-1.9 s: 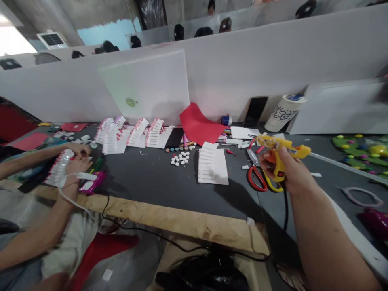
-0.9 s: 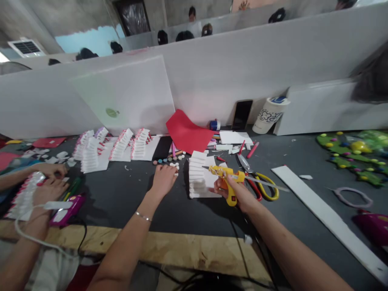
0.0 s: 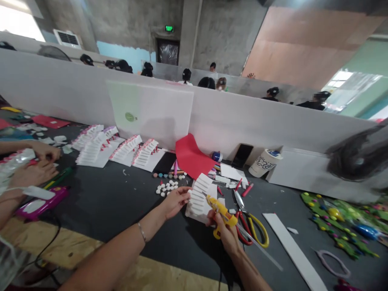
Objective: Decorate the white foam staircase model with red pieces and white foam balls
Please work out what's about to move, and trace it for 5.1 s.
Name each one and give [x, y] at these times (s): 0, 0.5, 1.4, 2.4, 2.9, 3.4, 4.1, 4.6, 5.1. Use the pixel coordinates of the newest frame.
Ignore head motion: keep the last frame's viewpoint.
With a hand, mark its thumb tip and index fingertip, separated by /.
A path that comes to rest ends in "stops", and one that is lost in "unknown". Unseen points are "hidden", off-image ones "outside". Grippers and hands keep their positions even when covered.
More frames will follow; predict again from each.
yellow hot glue gun: [221, 212] [218, 225] [218, 226] [217, 226] [219, 225] [219, 226] [217, 226] [218, 226] [222, 221]
small white foam ball: [190, 192] [194, 202] [194, 201] [194, 202] [194, 201] [194, 201] [194, 201] [194, 201] [190, 193]
left hand: [193, 195]/[192, 191] [195, 207]/[195, 201] [196, 205]/[196, 201] [196, 206]/[196, 200] [195, 206]/[196, 200] [195, 205]/[196, 200] [196, 206]/[196, 200] [195, 206]/[196, 200] [191, 195]/[191, 194]
right hand: [216, 214]/[210, 218] [209, 230]/[206, 231] [209, 230]/[207, 233] [209, 230]/[212, 238] [209, 228]/[212, 237] [209, 229]/[213, 239] [208, 230]/[213, 240] [209, 229]/[213, 240] [213, 224]/[214, 230]

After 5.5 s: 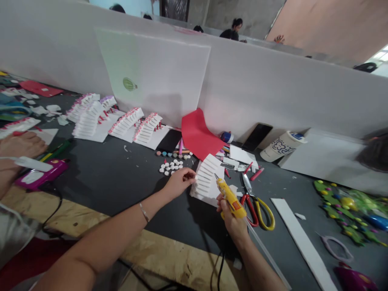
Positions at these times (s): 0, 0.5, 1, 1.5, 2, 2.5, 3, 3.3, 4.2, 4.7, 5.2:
yellow hot glue gun: [230, 198] [226, 196] [224, 195] [223, 195] [223, 196] [223, 195] [223, 195] [231, 193] stops
left hand: [196, 181]/[196, 177] [196, 181]/[200, 179] [195, 180]/[200, 179] [196, 180]/[200, 180] [195, 179]/[200, 181] [195, 178]/[198, 181] [194, 179]/[199, 180] [182, 163]/[181, 165] [173, 158]/[173, 162] [180, 169]/[175, 167] [183, 168]/[186, 165]
right hand: [220, 199]/[218, 199] [217, 197]/[213, 195] [215, 197]/[210, 193] [214, 197]/[209, 194] [214, 197]/[209, 191] [214, 197]/[209, 191] [214, 197]/[210, 193] [223, 194]/[217, 191] stops

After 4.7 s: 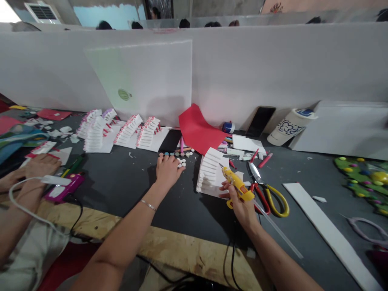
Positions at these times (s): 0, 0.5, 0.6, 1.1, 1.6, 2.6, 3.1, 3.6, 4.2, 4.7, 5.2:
yellow hot glue gun: [237, 184] [235, 185] [235, 185] [230, 191] [230, 192] [224, 198] [225, 198] [225, 198] [225, 198] [223, 200] [235, 189]
small white foam ball: hidden [187, 163] [189, 164] [197, 168] [183, 157] [201, 176] [200, 175] [200, 175] [201, 176] [199, 172] [198, 169]
left hand: [183, 167]/[179, 166] [186, 166]/[188, 162] [188, 167]/[190, 162] [199, 170]/[198, 167] [184, 157]/[185, 158] [202, 179]/[201, 175] [202, 179]/[200, 175] [202, 179]/[200, 175] [202, 180]/[201, 176] [200, 175]/[199, 172] [198, 172]/[198, 169]
right hand: [229, 185]/[223, 185] [227, 186]/[222, 186] [227, 187]/[222, 186] [221, 195]/[217, 194] [222, 196]/[217, 196] [216, 201]/[216, 206] [215, 200]/[221, 208] [215, 201]/[221, 209] [216, 200]/[222, 209] [214, 203]/[220, 210] [225, 190]/[224, 193]

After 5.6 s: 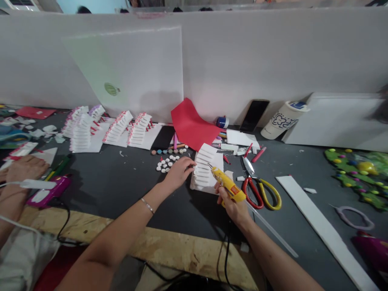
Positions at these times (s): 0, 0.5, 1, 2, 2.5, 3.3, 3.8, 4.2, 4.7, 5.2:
yellow hot glue gun: [227, 184] [227, 184] [223, 182] [223, 182] [226, 184] [217, 197] [219, 197] [218, 198] [216, 199] [215, 200]
small white foam ball: hidden hidden hidden hidden [168, 170] [192, 174] stops
left hand: [193, 169]/[197, 168] [194, 169]/[199, 170] [195, 170]/[199, 169] [185, 160]/[190, 160] [168, 174]/[170, 171] [193, 177]/[193, 174] [194, 177]/[192, 171] [195, 179]/[193, 174] stops
right hand: [218, 186]/[217, 189] [218, 187]/[217, 189] [214, 185]/[209, 179] [214, 186]/[210, 181] [217, 186]/[213, 186] [208, 201]/[209, 203] [210, 201]/[210, 202] [209, 202]/[209, 204] [207, 203]/[210, 207] [205, 204]/[208, 208]

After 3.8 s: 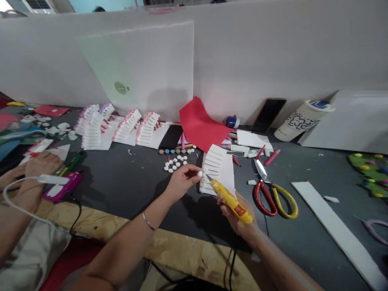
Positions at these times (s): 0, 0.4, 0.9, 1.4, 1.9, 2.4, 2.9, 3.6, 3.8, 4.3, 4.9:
yellow hot glue gun: [230, 201] [229, 202] [226, 202] [226, 203] [227, 202] [227, 202] [228, 200] [239, 187] [242, 184] [238, 181] [238, 181]
small white foam ball: [200, 174] [201, 175] [202, 177] [201, 177] [201, 175] [201, 176] [202, 177] [197, 164] [202, 161] [207, 164] [206, 165]
left hand: [204, 178]/[201, 172] [204, 180]/[202, 175] [205, 182]/[202, 175] [205, 182]/[202, 176] [204, 181]/[201, 175] [204, 180]/[202, 175] [206, 182]/[204, 176] [196, 167]/[196, 164] [200, 164]/[203, 163] [204, 164]/[210, 165] [207, 163]/[209, 165]

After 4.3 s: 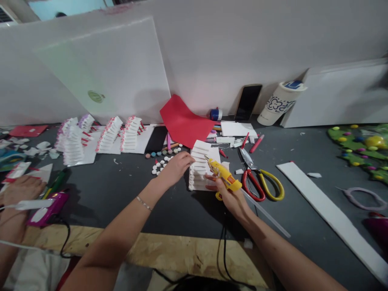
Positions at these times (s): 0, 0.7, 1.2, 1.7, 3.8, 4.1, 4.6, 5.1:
yellow hot glue gun: [224, 175] [223, 175] [222, 176] [223, 175] [246, 167] [245, 172] stops
small white foam ball: hidden hidden hidden hidden hidden [173, 163] [172, 162] [185, 156]
left hand: [190, 164]/[196, 164] [193, 162]/[196, 163] [194, 161]/[196, 163] [185, 155]/[189, 155] unknown
right hand: [215, 178]/[211, 170] [214, 179]/[210, 173] [214, 179]/[209, 174] [216, 178]/[209, 172] [248, 164]/[233, 169] [245, 171]/[232, 175] stops

